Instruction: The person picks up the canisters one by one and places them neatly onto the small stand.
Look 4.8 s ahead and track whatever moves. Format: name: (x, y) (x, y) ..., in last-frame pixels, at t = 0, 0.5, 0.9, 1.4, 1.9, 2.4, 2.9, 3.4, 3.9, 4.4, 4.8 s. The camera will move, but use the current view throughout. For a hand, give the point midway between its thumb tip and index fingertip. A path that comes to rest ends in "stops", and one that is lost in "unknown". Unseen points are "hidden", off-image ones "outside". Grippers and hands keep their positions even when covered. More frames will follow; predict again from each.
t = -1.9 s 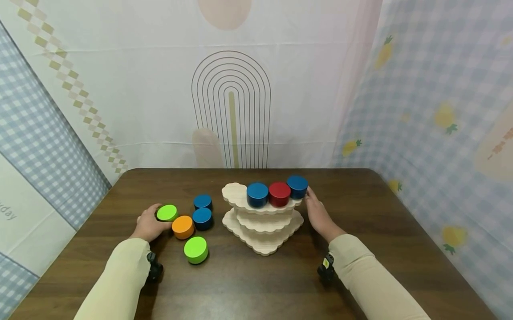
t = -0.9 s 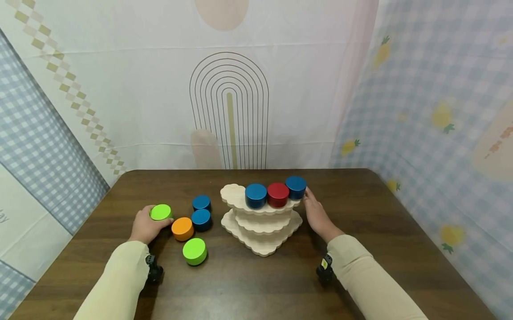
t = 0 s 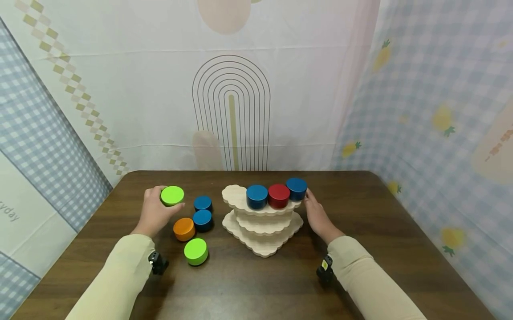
lime green round canister: (172, 196) (185, 192) (198, 190) (212, 187) (223, 187) (231, 188) (234, 187) stops
left hand: (177, 196) (189, 192) (202, 190) (218, 187) (228, 187) (236, 188) (239, 188) (239, 187) (239, 185) (236, 186) (227, 188)

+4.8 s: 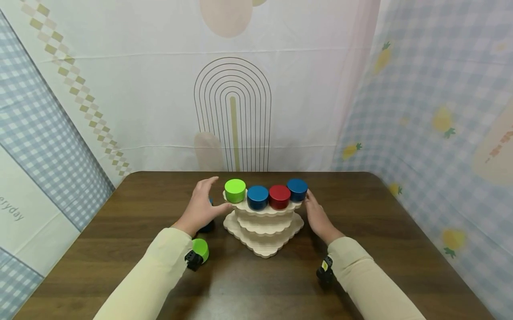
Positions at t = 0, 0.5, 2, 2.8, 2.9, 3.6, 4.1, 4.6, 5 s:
orange round canister: (181, 228) (181, 228) (181, 228) (181, 228) (181, 228) (187, 229) (187, 230) (182, 218) (188, 217)
left hand: (227, 190) (212, 198) (188, 216) (189, 226) (189, 227) (190, 229) (190, 228) (184, 216) (189, 212)

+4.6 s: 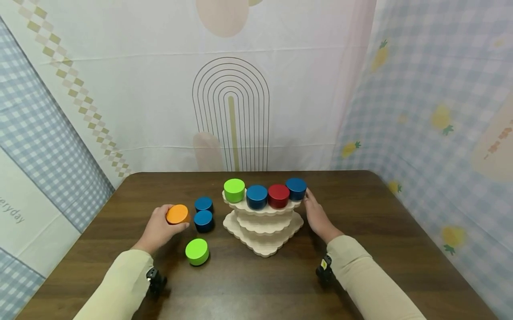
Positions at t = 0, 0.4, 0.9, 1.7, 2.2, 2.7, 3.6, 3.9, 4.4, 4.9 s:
orange round canister: (178, 215) (183, 211) (197, 211) (224, 220) (232, 222) (235, 220) (243, 218) stops
left hand: (184, 217) (189, 212) (202, 212) (228, 222) (237, 225) (241, 223) (248, 216) (250, 216) (252, 214) (248, 215)

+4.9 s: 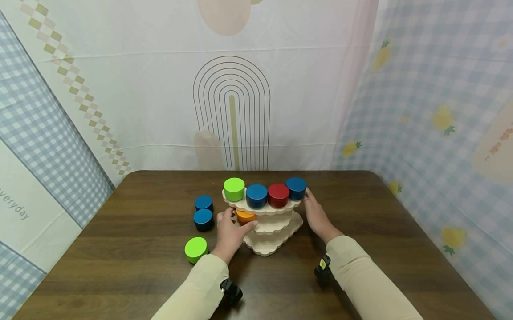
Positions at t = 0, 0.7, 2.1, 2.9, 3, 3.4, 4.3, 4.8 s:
lime green round canister: (196, 250) (196, 250) (196, 250) (196, 250) (206, 243) (207, 243) (219, 237) (232, 231)
left hand: (248, 214) (235, 212) (207, 235) (206, 245) (207, 246) (208, 246) (220, 240) (233, 235)

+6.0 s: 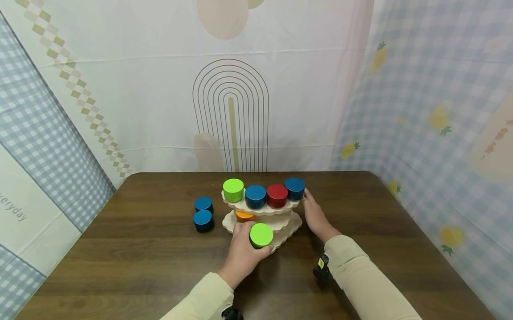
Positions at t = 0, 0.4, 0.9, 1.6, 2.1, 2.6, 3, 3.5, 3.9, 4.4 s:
lime green round canister: (261, 236) (267, 234) (270, 231) (272, 229) (274, 228) (276, 225) (276, 223) (276, 222) (276, 221) (279, 218)
left hand: (267, 237) (272, 234) (275, 231) (277, 229) (279, 228) (280, 226) (279, 223) stops

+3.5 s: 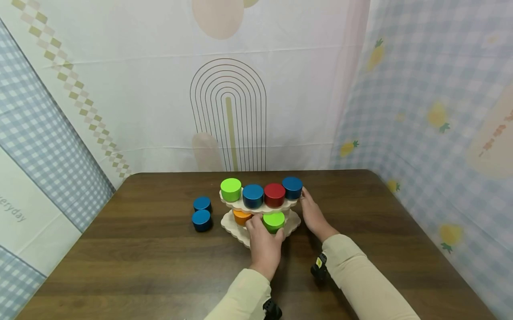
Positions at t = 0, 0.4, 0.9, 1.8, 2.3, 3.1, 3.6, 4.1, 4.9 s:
left hand: (275, 222) (276, 221) (277, 219) (269, 224) (248, 223) (213, 212) (205, 207) (202, 209) (204, 215)

